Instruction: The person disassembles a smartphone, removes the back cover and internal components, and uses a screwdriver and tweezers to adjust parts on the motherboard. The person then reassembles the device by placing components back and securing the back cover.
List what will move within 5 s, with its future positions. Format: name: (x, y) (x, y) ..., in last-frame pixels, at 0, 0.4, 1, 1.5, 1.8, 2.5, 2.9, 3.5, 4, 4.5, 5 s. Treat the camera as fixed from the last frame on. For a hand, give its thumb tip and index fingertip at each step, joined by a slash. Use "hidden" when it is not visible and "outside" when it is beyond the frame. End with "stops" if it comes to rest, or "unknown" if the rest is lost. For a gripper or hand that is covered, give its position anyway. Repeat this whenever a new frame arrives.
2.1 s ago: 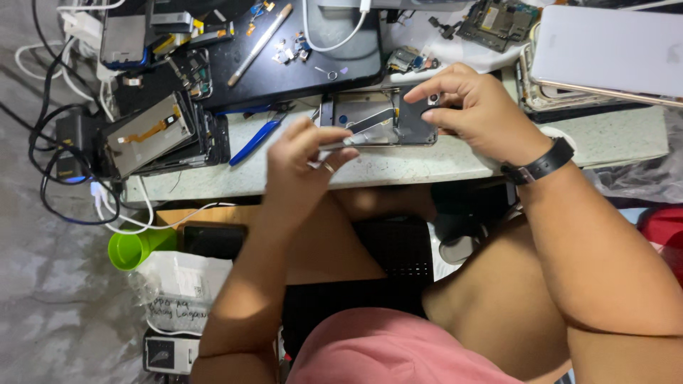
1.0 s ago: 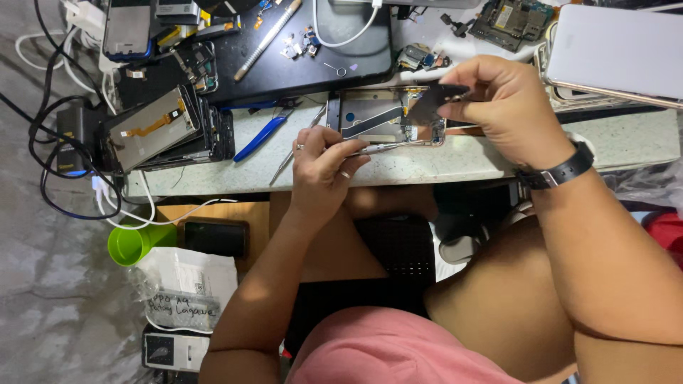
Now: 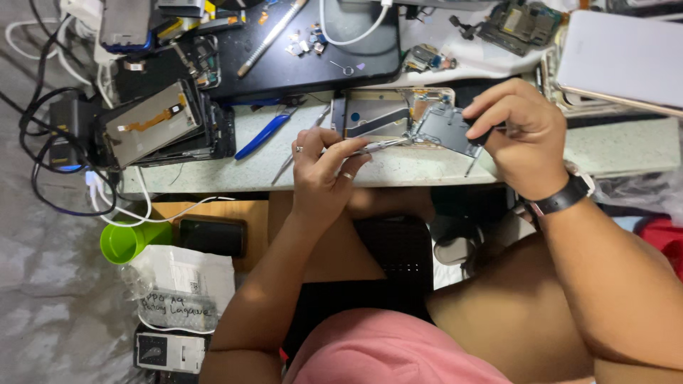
black motherboard cover plate: (450, 129) (459, 109) (463, 97) (466, 85) (464, 85) (464, 85) (461, 87) (460, 88) (467, 87) (463, 83) (455, 81)
silver screwdriver with red cap: (374, 147) (282, 139) (286, 133) (287, 133) (295, 122) (305, 119) (304, 121) hidden hidden (286, 139) (286, 139)
left hand: (368, 159)/(363, 141) (277, 153)/(271, 140) (282, 152)/(278, 137) (280, 151)/(278, 140) (297, 138)/(290, 115) (300, 132)/(302, 114) (303, 132)/(311, 115) (296, 127)/(309, 108) (318, 126)/(321, 105) (431, 112)/(422, 78) (417, 111)/(417, 91)
right hand: (478, 131)/(476, 137) (466, 114)/(482, 110) (473, 108)/(495, 95) (474, 97)/(492, 87) (475, 98)/(490, 89) (475, 96)/(489, 87) (474, 99)/(488, 90) (473, 100)/(487, 91) (482, 98)/(491, 81) (497, 88)/(480, 71) (484, 92)/(472, 79)

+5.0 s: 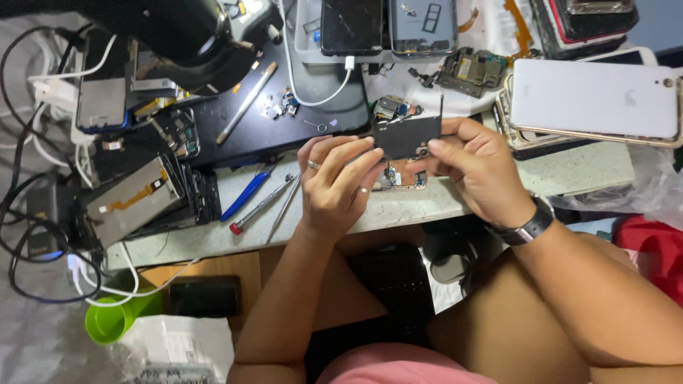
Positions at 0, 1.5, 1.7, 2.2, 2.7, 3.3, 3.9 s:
opened smartphone with exposed motherboard: (386, 174) (386, 174) (386, 174) (386, 174) (386, 174) (370, 164) (383, 151)
black motherboard cover plate: (408, 138) (552, 115) (469, 159) (473, 135) stops
left hand: (380, 166)/(377, 152) (370, 159)/(368, 150) (370, 160)/(368, 152) (371, 162)/(367, 153) (368, 160)/(364, 153) (355, 158)/(349, 153) (380, 168)/(373, 160)
right hand: (435, 142)/(423, 131) (575, 139)/(584, 137) (489, 193)/(472, 182) (486, 173)/(480, 170) (438, 199)/(437, 149) (406, 197)/(396, 131) (415, 176)/(419, 118)

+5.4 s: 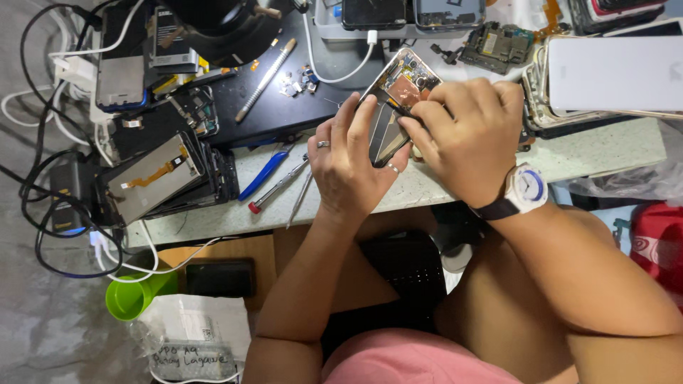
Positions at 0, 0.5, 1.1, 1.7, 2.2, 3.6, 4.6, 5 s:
opened smartphone with exposed motherboard: (393, 107) (390, 104) (393, 105) (408, 116) (416, 126) (420, 140) (418, 145) (419, 147)
left hand: (406, 146)/(366, 97) (404, 146)/(358, 95) (402, 143)/(354, 93) (415, 156)/(371, 101) (416, 166)/(378, 103) (417, 179)/(387, 110) (415, 188)/(386, 108) (416, 189)/(389, 109)
right hand: (409, 122)/(421, 116) (410, 112)/(420, 112) (504, 148)/(509, 157) (468, 145)/(470, 109) (457, 141)/(462, 98) (459, 162)/(459, 103) (462, 172)/(460, 102) (463, 176)/(460, 106)

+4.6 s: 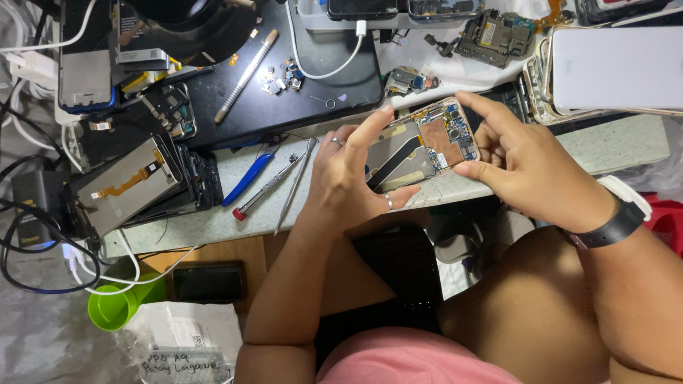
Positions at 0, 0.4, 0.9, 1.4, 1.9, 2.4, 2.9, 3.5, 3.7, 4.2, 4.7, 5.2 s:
opened smartphone with exposed motherboard: (416, 146) (417, 148) (361, 191) (383, 172) (381, 170) (383, 170) (381, 170) (384, 163) (384, 164) (387, 164) (388, 167) (388, 160)
silver screwdriver with red cap: (266, 187) (266, 187) (266, 187) (266, 187) (271, 193) (265, 184) (293, 187) (348, 155) (380, 109) (407, 114) (415, 106) (422, 99)
left hand: (413, 190)/(383, 109) (414, 192)/(386, 111) (362, 225)/(348, 160) (387, 204)/(382, 144) (271, 206)/(260, 201) (267, 196)/(255, 191) (291, 201)/(273, 205) (349, 147)/(349, 136) (401, 96)/(405, 74) (438, 121)/(442, 95) (438, 140)/(466, 107) (423, 105)/(438, 67)
right hand: (461, 173)/(460, 99) (462, 177)/(460, 102) (477, 189)/(464, 133) (438, 201)/(441, 128) (431, 207)/(433, 128) (430, 204)/(432, 129) (425, 199)/(436, 129) (423, 192)/(437, 123) (423, 192)/(440, 123) (424, 192)/(439, 123) (422, 191)/(440, 125) (419, 188)/(438, 125)

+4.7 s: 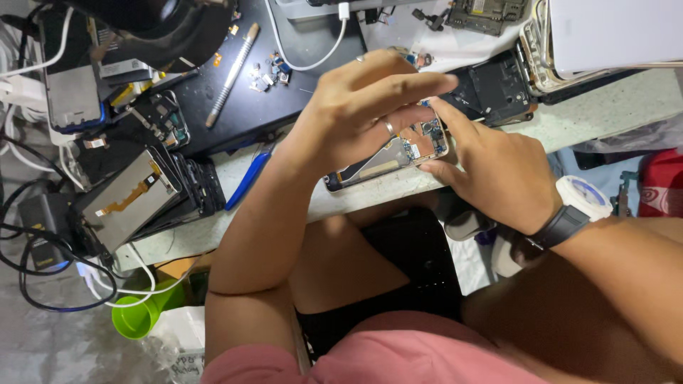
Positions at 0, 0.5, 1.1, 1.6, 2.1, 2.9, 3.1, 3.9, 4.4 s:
silver screwdriver with red cap: (398, 81) (405, 72) (418, 72) (427, 70) (431, 73) (437, 76) (432, 73) (439, 64) (439, 63)
left hand: (433, 114)/(454, 74) (413, 80)/(420, 37) (416, 87)/(426, 44) (422, 84)/(437, 33) (434, 82)/(452, 37) (438, 90)/(453, 40) (427, 102)/(440, 42) (437, 91)/(444, 34) (442, 91)/(441, 15)

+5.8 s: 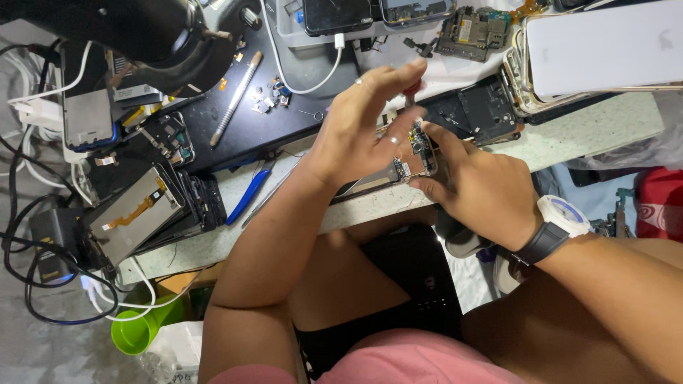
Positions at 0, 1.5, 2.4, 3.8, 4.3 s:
opened smartphone with exposed motherboard: (384, 171) (383, 168) (385, 169) (419, 162) (375, 163)
silver screwdriver with red cap: (410, 98) (406, 102) (402, 111) (432, 148) hidden
left hand: (418, 113)/(414, 68) (418, 104)/(389, 54) (425, 107)/(390, 66) (436, 150)/(440, 128) (435, 163)/(464, 136)
right hand: (412, 184)/(427, 123) (430, 163)/(435, 136) (424, 152)/(444, 144) (427, 171)/(437, 152) (430, 169)/(439, 162)

